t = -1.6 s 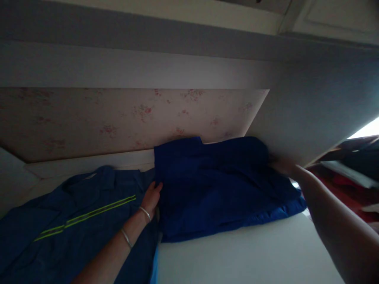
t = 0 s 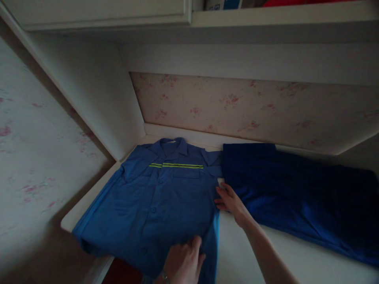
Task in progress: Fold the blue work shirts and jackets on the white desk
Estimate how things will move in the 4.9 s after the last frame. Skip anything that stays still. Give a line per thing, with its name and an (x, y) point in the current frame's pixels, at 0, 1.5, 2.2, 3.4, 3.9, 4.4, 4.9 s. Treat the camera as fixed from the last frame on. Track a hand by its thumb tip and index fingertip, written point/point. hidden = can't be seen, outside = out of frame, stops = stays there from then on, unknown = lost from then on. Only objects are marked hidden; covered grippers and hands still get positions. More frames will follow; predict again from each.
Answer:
light blue work shirt with thin yellow stripes: (155, 205) (195, 217) (208, 194) (194, 211) stops
right hand: (217, 188)/(219, 184) (270, 182)/(284, 173) (196, 197)/(192, 190) (194, 197)/(191, 188) (194, 197)/(192, 189) (202, 189)/(199, 180) (254, 174)/(256, 168)

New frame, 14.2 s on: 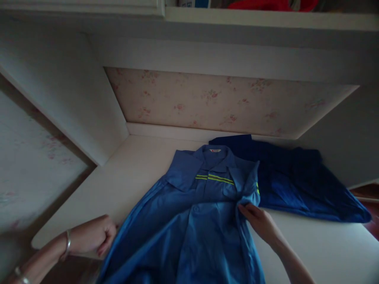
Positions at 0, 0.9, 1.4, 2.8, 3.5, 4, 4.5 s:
light blue work shirt with thin yellow stripes: (192, 217) (171, 212) (143, 199) (142, 183) (137, 193) stops
dark blue work shirt with reflective stripe and white logo: (290, 180) (290, 180) (290, 180) (290, 180) (290, 180) (275, 178) (279, 212)
left hand: (105, 242)/(99, 255) (141, 167)/(147, 161) (112, 158)/(115, 157) (143, 154)/(142, 149) (189, 167)/(190, 164) (226, 150)/(223, 149) outside
right hand: (237, 209)/(246, 221) (207, 167)/(204, 163) (185, 158)/(191, 150) (203, 158)/(202, 157) (225, 153)/(223, 155) unknown

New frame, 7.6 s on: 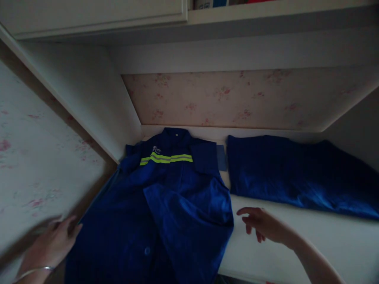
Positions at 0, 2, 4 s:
dark blue work shirt with reflective stripe and sleeve badge: (296, 174) (296, 174) (316, 226)
left hand: (90, 217)/(88, 215) (179, 157)/(176, 152) (296, 243)/(302, 229)
right hand: (241, 214)/(235, 212) (224, 219)/(215, 221) (318, 195)/(312, 187)

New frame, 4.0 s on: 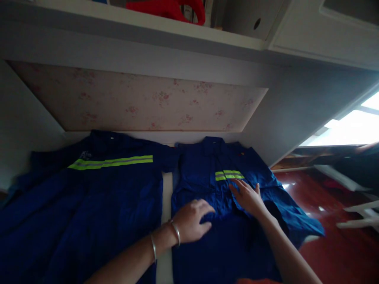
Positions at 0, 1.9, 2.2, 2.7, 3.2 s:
dark blue work shirt with reflective stripe and sleeve badge: (231, 209) (129, 196) (119, 204) (90, 226) hidden
right hand: (231, 183)/(229, 177) (169, 114)/(162, 117) (160, 161)/(164, 159) (151, 205)/(149, 188) (148, 252)/(143, 247)

